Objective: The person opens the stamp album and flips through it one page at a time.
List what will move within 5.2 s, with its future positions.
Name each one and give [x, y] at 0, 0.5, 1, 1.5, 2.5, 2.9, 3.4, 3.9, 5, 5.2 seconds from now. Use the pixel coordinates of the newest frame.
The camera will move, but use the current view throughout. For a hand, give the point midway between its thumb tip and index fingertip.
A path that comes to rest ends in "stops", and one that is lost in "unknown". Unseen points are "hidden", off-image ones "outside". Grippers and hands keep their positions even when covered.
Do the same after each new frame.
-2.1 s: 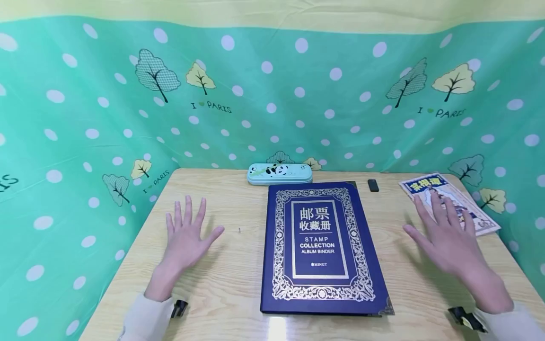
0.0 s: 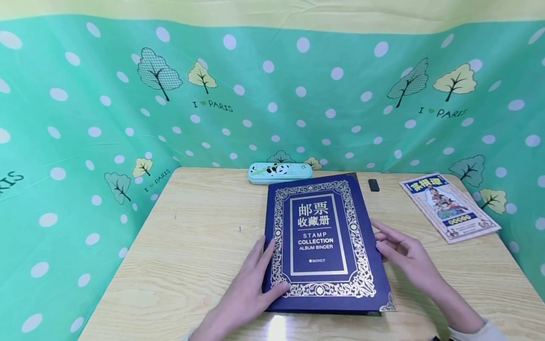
navy blue stamp album binder: [320, 242] [315, 233] [304, 221] [295, 210] [271, 205] [247, 223] [226, 227] [222, 230] [226, 241] [227, 241]
left hand: [279, 262] [312, 273] [340, 280] [349, 279] [281, 230] [233, 215] [199, 201] [176, 204] [177, 232] [186, 236]
right hand: [374, 234] [374, 225] [366, 222] [364, 224] [352, 235] [351, 246] [347, 268] [356, 273] [362, 271] [362, 271]

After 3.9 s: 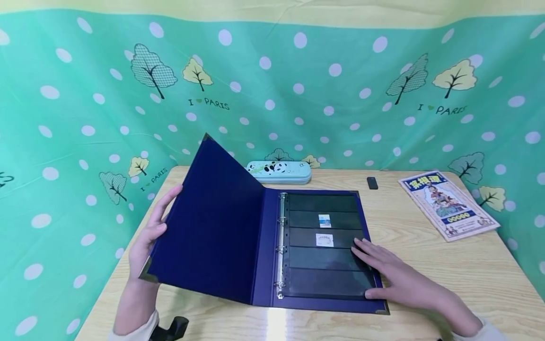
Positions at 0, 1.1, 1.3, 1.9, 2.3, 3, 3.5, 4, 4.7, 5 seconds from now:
navy blue stamp album binder: [217, 232] [223, 240] [225, 240] [234, 238] stops
left hand: [170, 205] [174, 232] [183, 236] [224, 244] [235, 247] stops
right hand: [355, 273] [361, 270] [361, 270] [361, 271] [361, 264] [359, 218] [356, 212] [352, 220] stops

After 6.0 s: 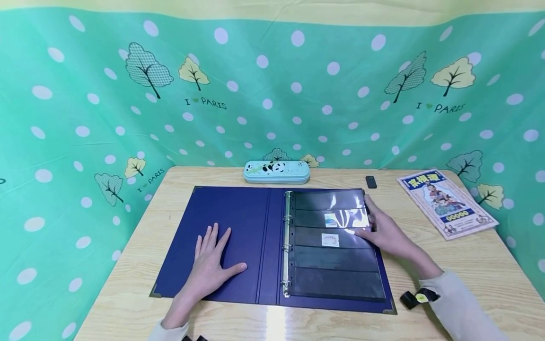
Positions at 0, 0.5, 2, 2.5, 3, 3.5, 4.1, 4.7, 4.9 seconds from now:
black album page with blue and white stamps: [333, 242] [333, 241] [330, 238] [310, 244] [298, 231] [295, 238] [282, 236] [261, 230] [260, 230]
right hand: [359, 213] [365, 220] [356, 236] [330, 250] [322, 245] [326, 241] [344, 233] [349, 239] [350, 243]

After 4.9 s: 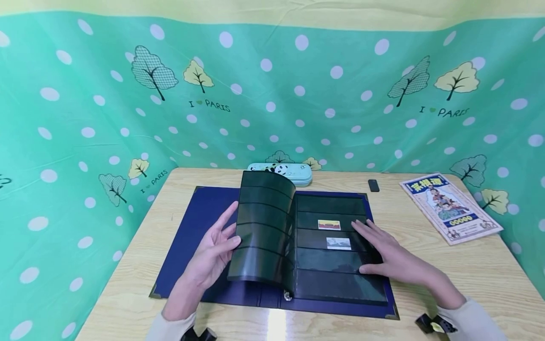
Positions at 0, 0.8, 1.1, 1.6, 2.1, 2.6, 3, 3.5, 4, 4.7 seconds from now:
black album page with blue and white stamps: [262, 232] [257, 231] [252, 231] [248, 233] [242, 238] [243, 242] [246, 244] stops
left hand: [235, 221] [223, 219] [215, 219] [208, 220] [200, 228] [203, 233] [210, 235] [219, 241] [223, 246] unknown

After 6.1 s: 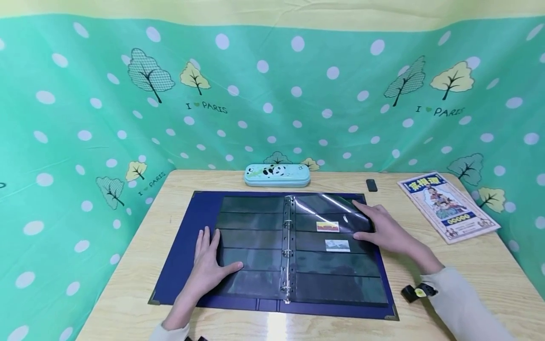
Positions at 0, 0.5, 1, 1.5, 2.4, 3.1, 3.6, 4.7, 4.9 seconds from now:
black album page with red-yellow and grey stamps: [335, 246] [334, 246] [335, 246] [336, 245] [334, 244] [319, 251] [311, 245] [293, 245] [285, 243]
left hand: [226, 247] [225, 247] [225, 247] [226, 247] [243, 242] [280, 247] [291, 242] [270, 237] [260, 233]
right hand: [352, 218] [361, 215] [368, 228] [374, 235] [363, 240] [338, 246] [326, 251] [342, 236] [349, 233]

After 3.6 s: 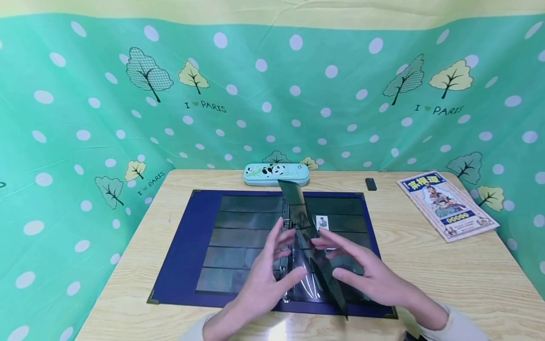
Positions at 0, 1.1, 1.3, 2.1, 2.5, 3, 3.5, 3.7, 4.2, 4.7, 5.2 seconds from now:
black album page with red-yellow and grey stamps: [310, 244] [292, 244] [284, 242] [261, 236] [258, 234] [254, 234] [247, 233] [245, 233] [241, 238] [243, 241] [245, 243]
left hand: [289, 241] [269, 236] [259, 232] [232, 225] [226, 222] [220, 220] [207, 219] [202, 221] [198, 224] [204, 230] [212, 236]
right hand: [325, 250] [341, 235] [347, 232] [347, 256] [350, 267] [351, 268] unknown

